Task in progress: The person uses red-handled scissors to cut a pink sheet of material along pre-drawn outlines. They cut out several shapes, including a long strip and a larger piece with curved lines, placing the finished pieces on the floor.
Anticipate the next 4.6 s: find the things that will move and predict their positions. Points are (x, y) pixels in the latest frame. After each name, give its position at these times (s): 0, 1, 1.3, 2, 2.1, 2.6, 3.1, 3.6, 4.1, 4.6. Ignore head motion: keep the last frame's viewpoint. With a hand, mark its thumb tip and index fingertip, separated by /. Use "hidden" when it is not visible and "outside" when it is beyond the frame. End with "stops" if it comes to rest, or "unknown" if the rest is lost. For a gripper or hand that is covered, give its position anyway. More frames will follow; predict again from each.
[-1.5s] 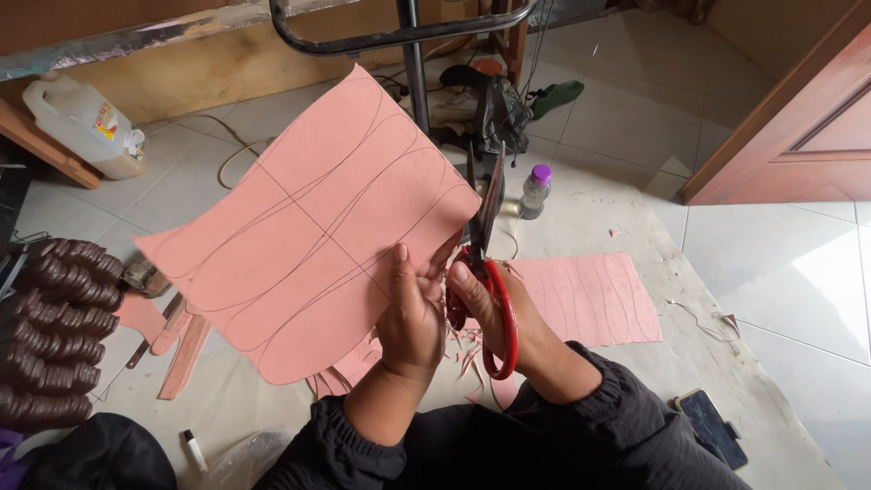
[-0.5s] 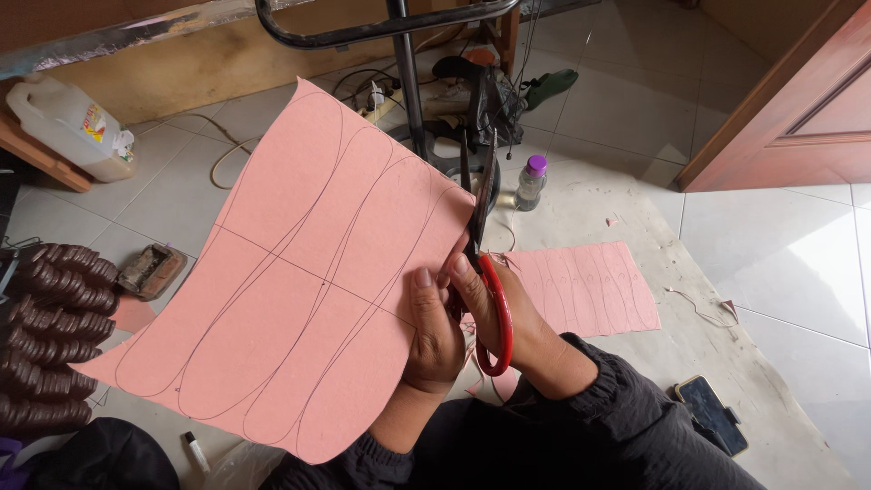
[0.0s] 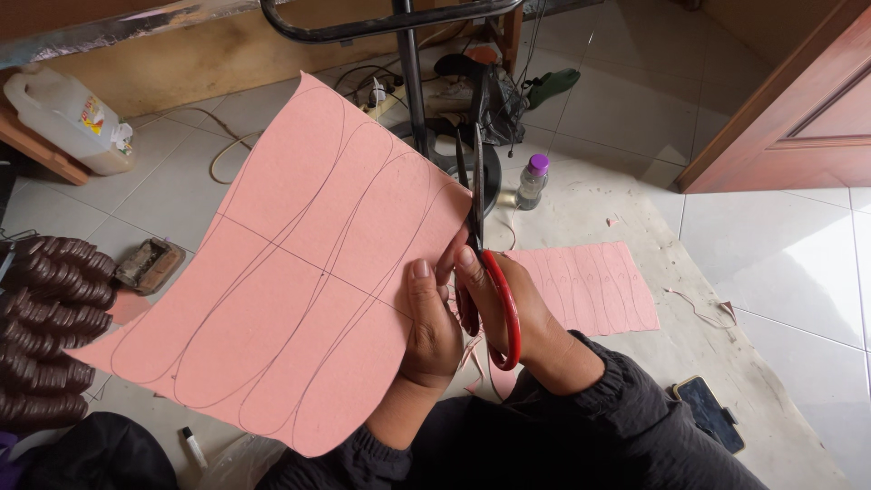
red-handled scissors: (478, 245) (491, 238) (553, 211) (482, 252) (481, 251) (478, 250) (486, 251) (500, 255) (508, 265) (510, 267)
pink sheet with drawn outlines: (290, 261) (302, 209) (406, 175) (333, 140) (324, 144) (324, 160) (331, 162) (345, 160) (367, 149) (398, 145)
left hand: (418, 263)/(460, 237) (392, 245)/(430, 237) (420, 261)/(422, 240) (429, 216)/(442, 199) (431, 213)/(444, 202) (434, 223)/(447, 217) (435, 220)/(449, 212) (444, 225)/(457, 220) (442, 234)/(454, 221) (460, 242)/(478, 237)
right hand: (467, 251)/(463, 299) (477, 249)/(489, 287) (509, 238)/(492, 245) (454, 279)/(465, 287) (453, 274)/(462, 283) (451, 272)/(471, 282) (463, 259)/(490, 290) (481, 270)/(511, 296) (490, 287)/(522, 305) (496, 282)/(502, 297)

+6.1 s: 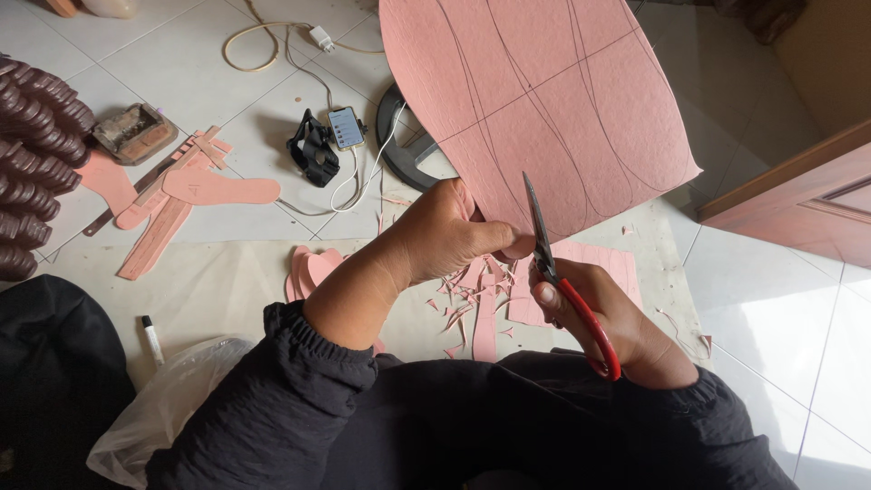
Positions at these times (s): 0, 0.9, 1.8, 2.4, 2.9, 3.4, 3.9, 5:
pink sheet with drawn outlines: (531, 95) (535, 84) (538, 86) (541, 85) (538, 95) (532, 100) (523, 103) (547, 126)
left hand: (510, 235)/(520, 232) (517, 227)/(536, 214) (509, 233)/(528, 223) (501, 201)/(509, 200) (510, 208)/(520, 210) (501, 206)/(509, 204) (479, 185)/(479, 190) (492, 189)/(495, 193)
right hand: (542, 283)/(544, 308) (544, 278)/(547, 308) (537, 291)/(557, 308) (536, 285)/(557, 305) (538, 279)/(556, 322) (527, 284)/(548, 315) (521, 279)/(551, 316) (520, 293)/(546, 331)

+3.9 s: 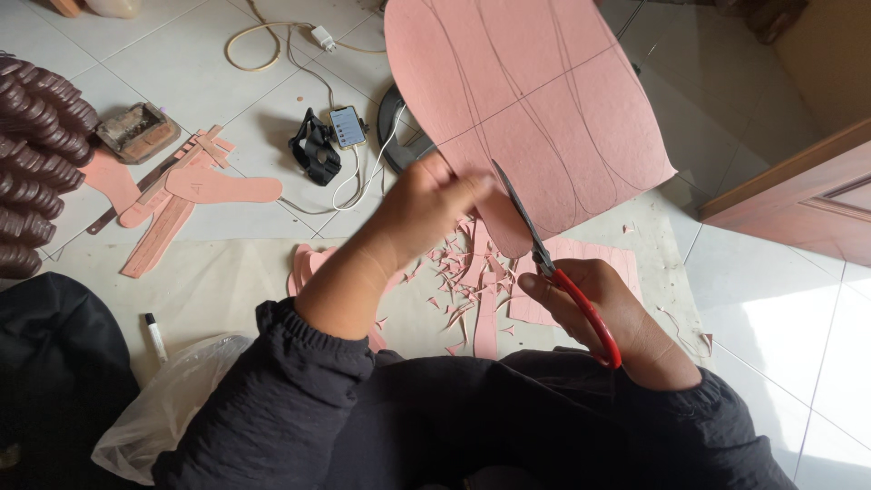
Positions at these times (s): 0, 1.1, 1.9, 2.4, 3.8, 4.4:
pink sheet with drawn outlines: (524, 101) (548, 124) (554, 116) (546, 120) stops
left hand: (481, 182)/(481, 188) (493, 187)/(496, 191) (497, 182)/(490, 179) (496, 182)/(496, 173) (490, 179)/(502, 179) (491, 179)/(502, 178)

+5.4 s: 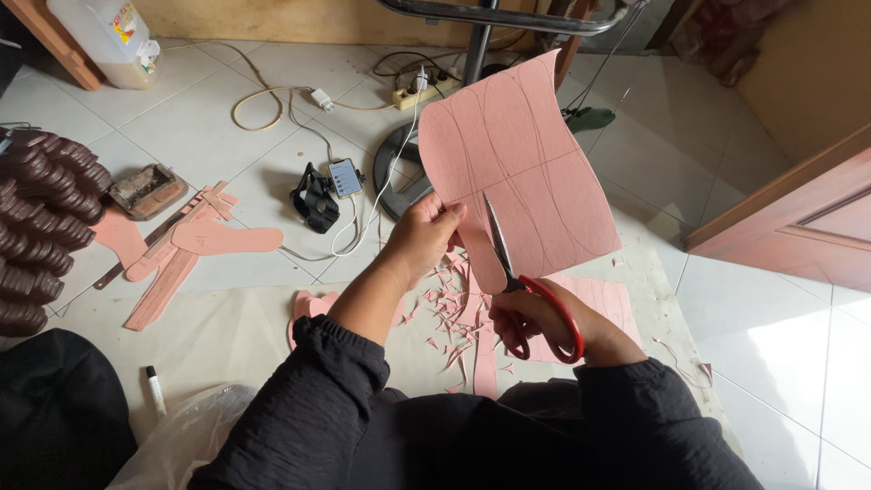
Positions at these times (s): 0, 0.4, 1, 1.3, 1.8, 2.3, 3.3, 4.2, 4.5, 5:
red-handled scissors: (513, 280) (506, 281) (514, 284) (515, 283) (524, 280) (523, 278) (510, 250) (513, 250) (512, 252) (506, 255)
pink sheet with drawn outlines: (517, 177) (489, 155) (524, 197) (521, 190) (537, 188) (537, 186) (520, 181) (527, 195) (528, 196) (514, 196)
left hand: (464, 207)/(471, 206) (440, 192)/(440, 192) (470, 224)/(469, 225) (468, 219)/(479, 221) (483, 227)/(489, 229) (482, 223)/(489, 232) (472, 204)/(484, 207) (477, 212)/(481, 208) (476, 213)/(480, 209) (462, 203)/(469, 201)
right hand: (498, 296)/(500, 326) (497, 304)/(487, 330) (511, 306)/(502, 331) (507, 312)/(500, 324) (508, 297)/(502, 298) (514, 299)/(506, 308) (513, 301)/(515, 313) (512, 303)/(517, 313) (511, 302)/(515, 315) (507, 304)/(512, 319)

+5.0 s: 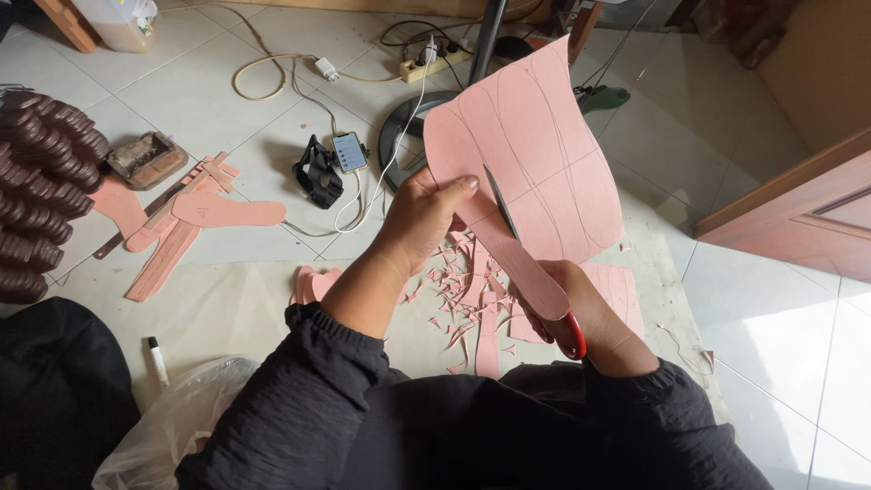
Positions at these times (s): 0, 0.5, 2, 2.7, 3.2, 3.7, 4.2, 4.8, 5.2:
red-handled scissors: (516, 235) (525, 243) (527, 240) (526, 236) (540, 252) stops
pink sheet with drawn outlines: (528, 174) (539, 188) (552, 198) (553, 198) (565, 203) (568, 204) (567, 204) (573, 222) (573, 222)
left hand: (473, 180)/(481, 178) (488, 204)/(492, 195) (488, 205)/(486, 199) (490, 201)/(488, 190) (501, 215)/(504, 205) (503, 217)/(500, 212) (499, 216)/(497, 207) (509, 201)/(507, 195) (509, 201)/(507, 200)
right hand: (515, 286)/(519, 301) (519, 287)/(525, 304) (525, 288)/(534, 311) (525, 287)/(536, 304) (531, 291)/(537, 307) (530, 289)/(537, 305) (532, 292)/(530, 290) (521, 293)/(528, 296) (527, 287)/(538, 296)

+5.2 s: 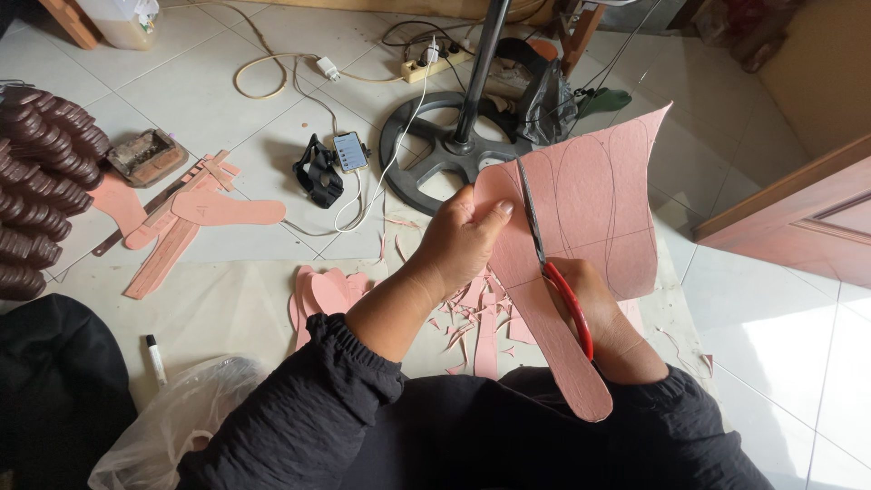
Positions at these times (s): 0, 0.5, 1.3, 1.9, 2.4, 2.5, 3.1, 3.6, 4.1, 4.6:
pink sheet with drawn outlines: (574, 225) (574, 224) (580, 239) (576, 237) (577, 243) (576, 241) (574, 243) (573, 248) stops
left hand: (510, 203)/(507, 202) (506, 206)/(508, 205) (517, 220)/(528, 216) (513, 211)/(524, 205) (521, 220)/(533, 215) (523, 216)/(540, 213) (520, 221)/(537, 216) (524, 232)/(544, 227) (518, 225)/(527, 222) (522, 234)/(540, 229)

